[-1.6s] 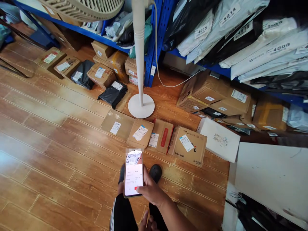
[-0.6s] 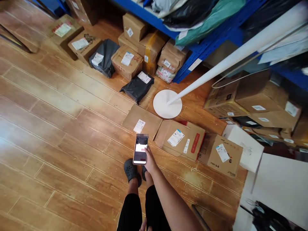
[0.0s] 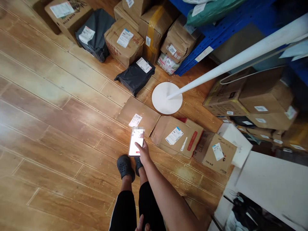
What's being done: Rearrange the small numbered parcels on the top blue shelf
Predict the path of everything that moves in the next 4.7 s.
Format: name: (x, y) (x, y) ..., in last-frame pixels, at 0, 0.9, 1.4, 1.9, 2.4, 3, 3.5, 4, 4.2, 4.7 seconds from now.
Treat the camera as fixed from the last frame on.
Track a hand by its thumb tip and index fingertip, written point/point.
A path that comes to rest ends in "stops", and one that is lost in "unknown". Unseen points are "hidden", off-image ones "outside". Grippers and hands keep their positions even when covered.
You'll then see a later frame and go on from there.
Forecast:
smartphone: (137, 142) (138, 140) (137, 133) (137, 133) (135, 137) (129, 151) hidden hidden hidden hidden
left hand: (130, 161)/(131, 158) (132, 160)/(132, 158) (130, 158)/(131, 155) (131, 158)/(129, 154) (132, 155)/(129, 153) (132, 158)/(134, 156) unknown
right hand: (136, 142)/(138, 139) (144, 136)/(138, 137) (144, 129)/(137, 129) (144, 129)/(137, 129) (135, 146)/(136, 132) (128, 175)/(131, 141) unknown

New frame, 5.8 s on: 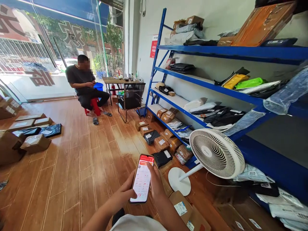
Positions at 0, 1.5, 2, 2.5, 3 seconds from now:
smartphone: (142, 179) (143, 172) (144, 175) (143, 173) (143, 172)
left hand: (134, 198)/(139, 165) (135, 191)/(137, 162) (136, 194)/(137, 164) (134, 189)/(138, 161) (135, 189)/(138, 161)
right hand: (147, 161)/(143, 165) (140, 186)/(143, 167) (151, 161)/(147, 166) (151, 166)/(145, 169) (152, 164)/(147, 170)

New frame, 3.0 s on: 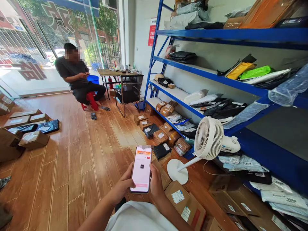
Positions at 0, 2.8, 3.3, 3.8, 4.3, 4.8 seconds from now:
smartphone: (141, 169) hidden hidden hidden outside outside

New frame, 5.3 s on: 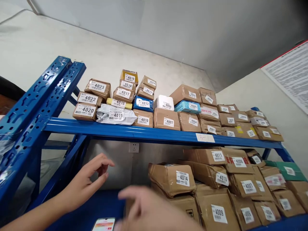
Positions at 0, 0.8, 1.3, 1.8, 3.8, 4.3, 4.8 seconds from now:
stack of two brown boxes labeled 4013 and 4014: (147, 88) (147, 85) (156, 80) (178, 76) (166, 86) stops
flat blue box labeled 4012: (143, 104) (143, 104) (151, 104) hidden hidden hidden (62, 207)
left hand: (109, 169)/(115, 166) (135, 120)/(136, 106) (155, 108)/(141, 96) unknown
right hand: (121, 193)/(123, 175) (139, 88)/(153, 81) (154, 71)/(168, 64) (178, 62)/(181, 67) (159, 92)/(175, 84) (120, 83)/(141, 77) (115, 87)/(136, 83)

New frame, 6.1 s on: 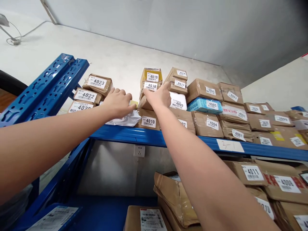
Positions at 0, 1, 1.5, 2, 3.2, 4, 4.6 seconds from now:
stack of brown and yellow boxes labeled 4017, 4018 and 4019: (151, 87) (151, 90) (150, 90) (142, 89) stops
stack of brown boxes labeled 4020, 4022 and 4023: (89, 95) (90, 97) (93, 97) (92, 97) (119, 62) (131, 78) (133, 79)
left hand: (135, 103)/(128, 100) (100, 90)/(91, 75) (109, 92)/(92, 74) (100, 112)/(78, 86) (120, 79)/(111, 50) (136, 89)/(121, 80) (138, 89)/(123, 81)
right hand: (146, 90)/(161, 85) (145, 81)/(165, 76) (142, 79)/(162, 73) (100, 94)/(105, 72) (126, 64)/(129, 50) (137, 74)/(139, 63) (141, 69)/(145, 64)

